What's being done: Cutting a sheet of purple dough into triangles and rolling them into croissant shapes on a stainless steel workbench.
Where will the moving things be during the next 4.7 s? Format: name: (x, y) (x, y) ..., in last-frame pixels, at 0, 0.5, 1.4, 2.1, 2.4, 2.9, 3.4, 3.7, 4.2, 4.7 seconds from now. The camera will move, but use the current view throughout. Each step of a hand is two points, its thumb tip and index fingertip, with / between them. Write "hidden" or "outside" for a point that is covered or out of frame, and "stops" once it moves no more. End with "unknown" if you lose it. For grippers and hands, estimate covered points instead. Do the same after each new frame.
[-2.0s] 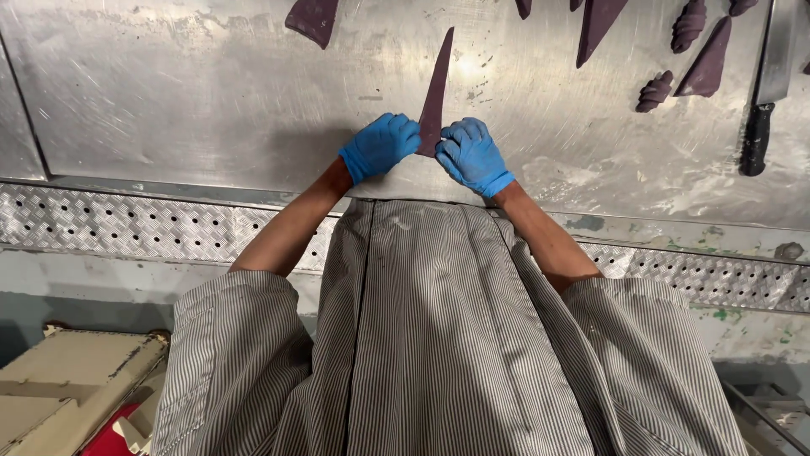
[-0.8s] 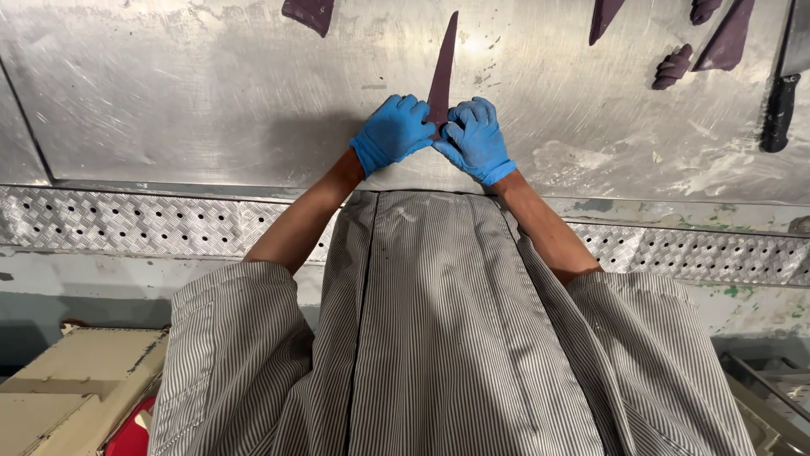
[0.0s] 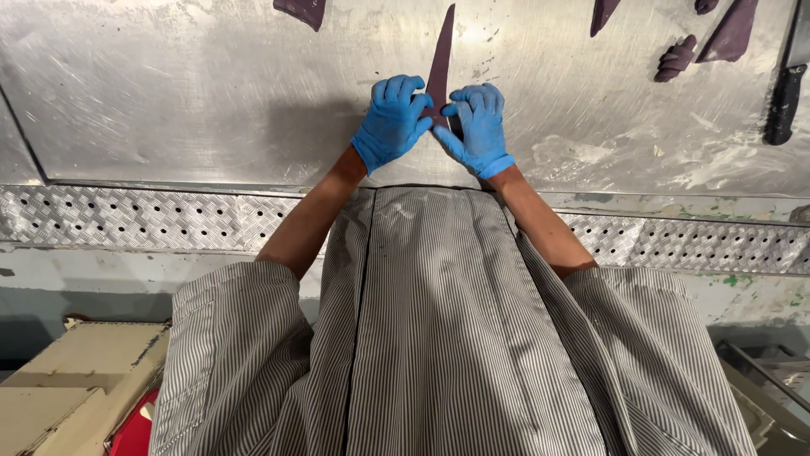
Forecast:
purple dough triangle / croissant: (438, 79) (438, 81) (432, 65) (436, 39) (445, 31) (459, 27) (475, 41) (494, 40) (579, 15) outside
left hand: (430, 125)/(425, 105) (429, 133)/(428, 115) (435, 101)/(433, 77) (438, 56)/(439, 24) (428, 43)/(437, 32) (448, 51)/(458, 32) (456, 55)/(465, 34) (468, 51)/(478, 28) (547, 15)/(566, 6) outside
right hand: (433, 131)/(448, 112) (435, 137)/(442, 124) (429, 104)/(436, 79) (449, 54)/(474, 3) (459, 43)/outside (472, 43)/outside (484, 52)/outside (507, 48)/outside (572, 28)/outside outside

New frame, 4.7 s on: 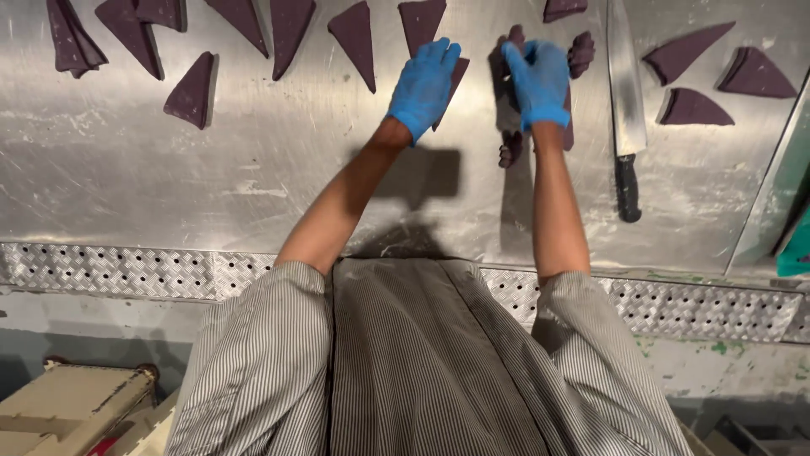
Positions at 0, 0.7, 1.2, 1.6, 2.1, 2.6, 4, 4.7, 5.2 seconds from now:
purple dough triangle / croissant: (515, 43) (531, 26) (531, 26) (531, 26) (531, 26) (531, 26) hidden hidden hidden
purple dough triangle / croissant: (453, 79) (463, 76) (461, 69) (457, 75) (459, 96) (451, 110) (317, 146) (307, 191) (317, 170)
purple dough triangle: hidden hidden hidden hidden hidden (466, 113) (420, 42) (262, 142) (262, 142)
left hand: (450, 73)/(454, 42) (454, 78)/(463, 71) (446, 93)/(462, 91) (462, 91)/(457, 84) (454, 115)/(448, 120) (443, 143)/(451, 138) (320, 133)/(314, 103) (323, 193)/(329, 178) (323, 184)/(326, 196)
right hand: (504, 50)/(517, 67) (480, 103)/(471, 102) (486, 65)/(491, 60) (459, 70)/(471, 84) (462, 79)/(472, 92) (467, 85)/(467, 98) (499, 49)/(493, 15) (333, 157)/(309, 175) (327, 135)/(324, 141)

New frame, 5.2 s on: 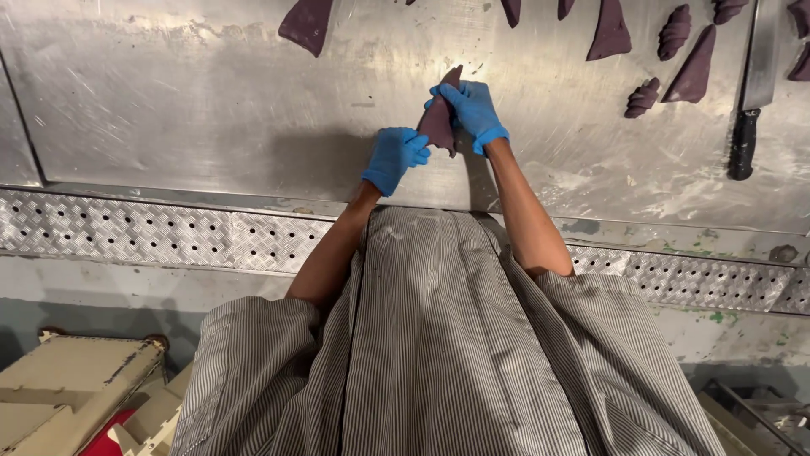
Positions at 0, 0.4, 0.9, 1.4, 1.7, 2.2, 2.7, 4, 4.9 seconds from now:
purple dough triangle / croissant: (439, 119) (429, 116) (422, 117) (427, 103) (427, 98) (424, 110) (418, 113) (416, 113) (423, 96)
left hand: (427, 137)/(425, 151) (416, 139)/(400, 143) (415, 170)/(425, 141) (428, 184)/(438, 138) (424, 190)/(437, 144) (393, 137)/(402, 119) (385, 130)/(387, 128) (395, 147)/(400, 127) (410, 125)/(407, 108)
right hand: (442, 86)/(433, 92) (423, 101)/(418, 89) (426, 97)/(418, 84) (438, 62)/(427, 59) (444, 24)/(433, 25) (427, 165)/(439, 135) (430, 154)/(430, 144) (417, 155)/(423, 135) (419, 126)/(430, 122)

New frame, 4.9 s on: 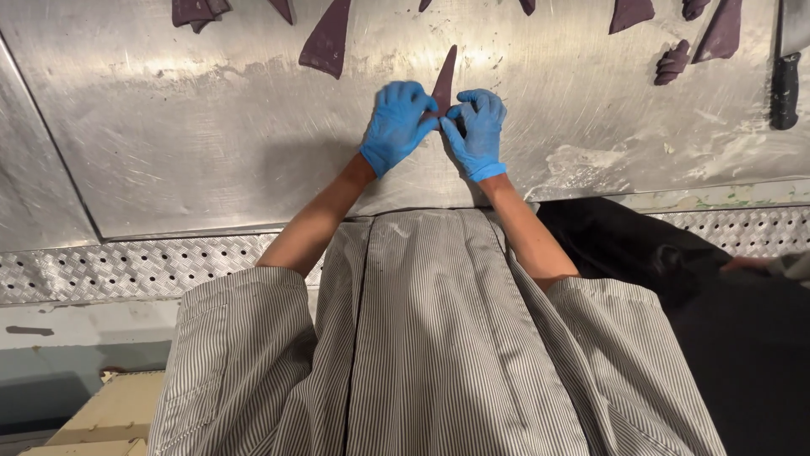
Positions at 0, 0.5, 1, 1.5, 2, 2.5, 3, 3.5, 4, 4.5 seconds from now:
purple dough triangle / croissant: (442, 91) (444, 95) (442, 90) (443, 83) (438, 68) (444, 81) (498, 96) (658, 57) outside outside
purple dough triangle: (630, 14) (630, 14) (630, 14) (630, 14) (630, 14) (630, 14) (630, 14) (630, 14) outside outside
left hand: (433, 123)/(428, 106) (436, 126)/(433, 112) (435, 119)/(435, 95) (441, 99)/(446, 63) (427, 68)/(434, 57) (429, 86)/(443, 69) (483, 105)/(493, 97) (579, 79)/(574, 58) (612, 23)/outside outside
right hand: (442, 122)/(452, 116) (439, 126)/(446, 113) (440, 120)/(445, 102) (440, 100)/(447, 78) (454, 74)/(462, 29) (456, 95)/(460, 42) (507, 102)/(504, 76) (656, 65)/(651, 63) outside (674, 38)/(643, 39)

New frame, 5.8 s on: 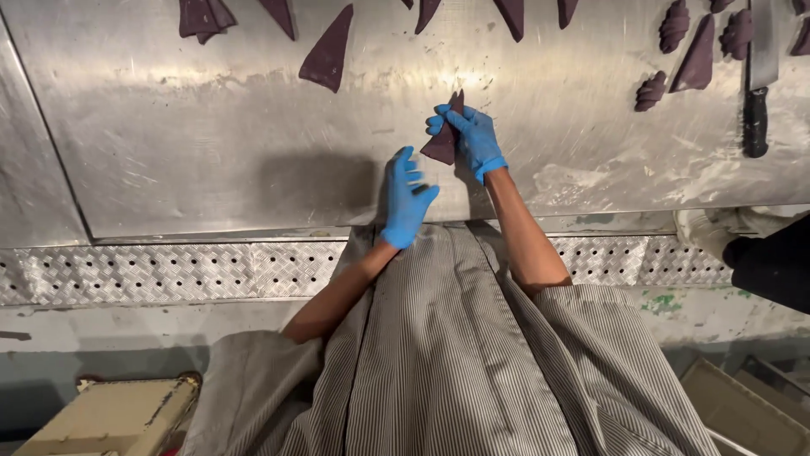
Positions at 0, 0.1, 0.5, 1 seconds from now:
purple dough triangle: (444, 134) (445, 131) (449, 119) (455, 107)
left hand: (429, 182)/(411, 152) (435, 193)/(420, 153) (461, 188)/(453, 141) (465, 196)/(460, 148)
right hand: (448, 113)/(437, 109) (447, 108)/(436, 105) (445, 100)/(434, 99) (450, 26)/(437, 30)

